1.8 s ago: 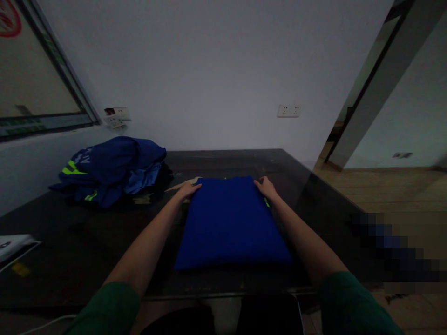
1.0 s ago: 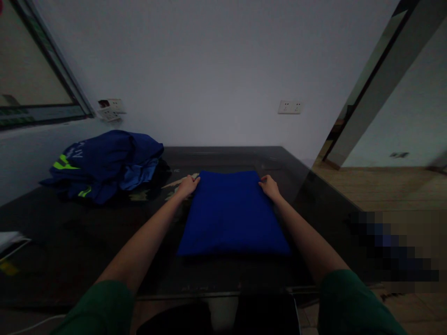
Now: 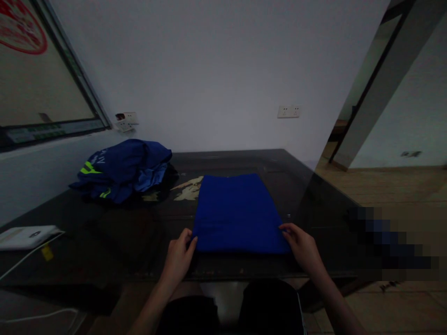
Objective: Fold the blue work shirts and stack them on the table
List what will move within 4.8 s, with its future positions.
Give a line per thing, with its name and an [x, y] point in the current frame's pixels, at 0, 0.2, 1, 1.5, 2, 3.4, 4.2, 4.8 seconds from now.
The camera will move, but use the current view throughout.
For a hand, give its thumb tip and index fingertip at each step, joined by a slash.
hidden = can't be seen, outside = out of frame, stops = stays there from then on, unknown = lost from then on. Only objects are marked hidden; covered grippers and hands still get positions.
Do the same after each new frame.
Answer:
left hand: [196, 235]/[196, 238] [194, 236]/[188, 219] [205, 207]/[198, 198] [199, 210]/[198, 201] [202, 191]/[202, 199] [228, 194]/[227, 185] [209, 172]/[208, 177] [210, 174]/[208, 177]
right hand: [282, 231]/[278, 228] [281, 231]/[276, 226] [265, 199]/[266, 193] [269, 194]/[263, 191] [266, 197]/[263, 193] [242, 193]/[243, 187] [259, 173]/[260, 180] [259, 172]/[261, 171]

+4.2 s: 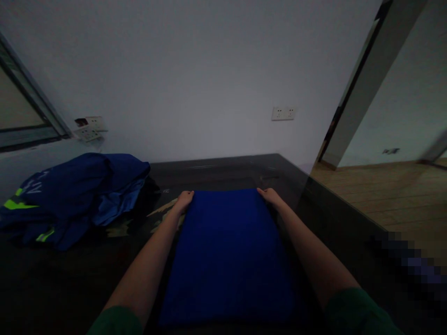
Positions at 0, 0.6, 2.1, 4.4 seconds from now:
blue work shirt: [227, 249] [228, 249] [230, 245] [314, 205]
left hand: [196, 192]/[195, 197] [197, 195]/[195, 198] [233, 263]/[236, 237] [290, 206]/[292, 195]
right hand: [258, 191]/[259, 198] [258, 189]/[261, 189] [232, 244]/[227, 228] [358, 197]/[347, 193]

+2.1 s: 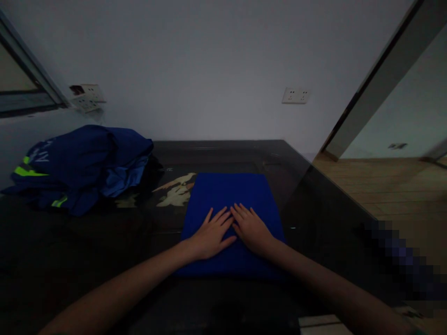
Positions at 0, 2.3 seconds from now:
blue work shirt: [232, 221] [314, 192]
left hand: [234, 236]/[238, 215] [290, 191]/[294, 181]
right hand: [234, 221]/[230, 206] [357, 188]/[347, 183]

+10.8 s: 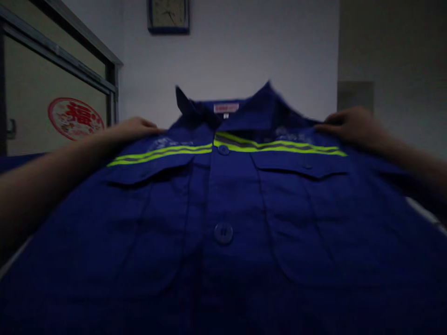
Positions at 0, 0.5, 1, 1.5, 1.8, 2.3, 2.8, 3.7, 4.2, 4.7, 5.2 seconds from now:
blue work shirt: [223, 228] outside outside outside outside outside outside outside outside outside outside
left hand: [162, 133]/[157, 140] [198, 266]/[198, 260] [177, 286]/[176, 275] [198, 269]/[200, 257] [202, 267]/[201, 257] [203, 253]/[207, 249] [210, 259]/[218, 257] [212, 256]/[213, 249] [217, 258]/[214, 249] [195, 262]/[195, 254] [172, 266]/[170, 267]
right hand: [305, 143]/[312, 147] [260, 269]/[258, 258] [252, 294]/[249, 278] [216, 261]/[219, 254] [212, 259]/[208, 258] [223, 252]/[221, 251] [236, 259]/[233, 257] [217, 272]/[215, 266] [230, 258]/[230, 252] [224, 250]/[223, 249] [211, 250]/[210, 246]

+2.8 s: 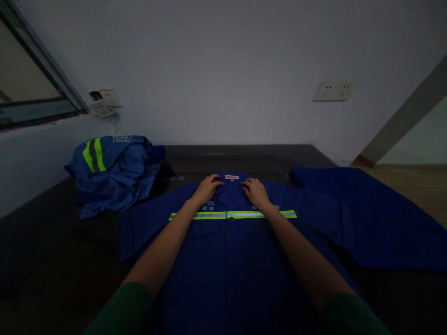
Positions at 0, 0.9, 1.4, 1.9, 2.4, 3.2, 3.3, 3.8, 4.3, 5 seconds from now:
left hand: [215, 187]/[224, 184] [217, 184]/[217, 177] [222, 185]/[219, 176] [198, 189]/[199, 181] [173, 192]/[173, 193] [159, 191]/[159, 192] [167, 192]/[169, 188] [187, 198]/[187, 189] [187, 184]/[188, 183] [187, 182]/[189, 179]
right hand: [244, 187]/[240, 184] [222, 199]/[221, 193] [237, 187]/[237, 181] [230, 179]/[229, 178] [215, 178]/[214, 174] [213, 177]/[217, 176] [214, 175]/[215, 173] [209, 182]/[210, 173] [271, 185]/[273, 182] [272, 178]/[272, 177]

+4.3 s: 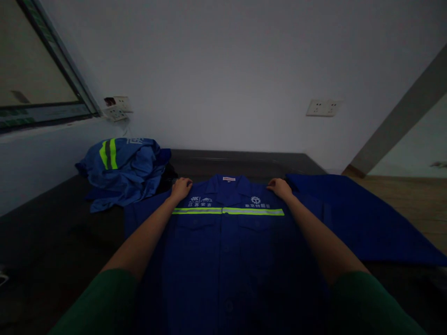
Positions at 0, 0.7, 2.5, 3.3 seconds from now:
blue work shirt: [225, 259] [225, 255] [231, 300] [228, 295]
left hand: [191, 184]/[192, 183] [192, 182]/[193, 180] outside outside
right hand: [268, 187]/[270, 186] [270, 181]/[270, 181] outside [154, 292]/[150, 262]

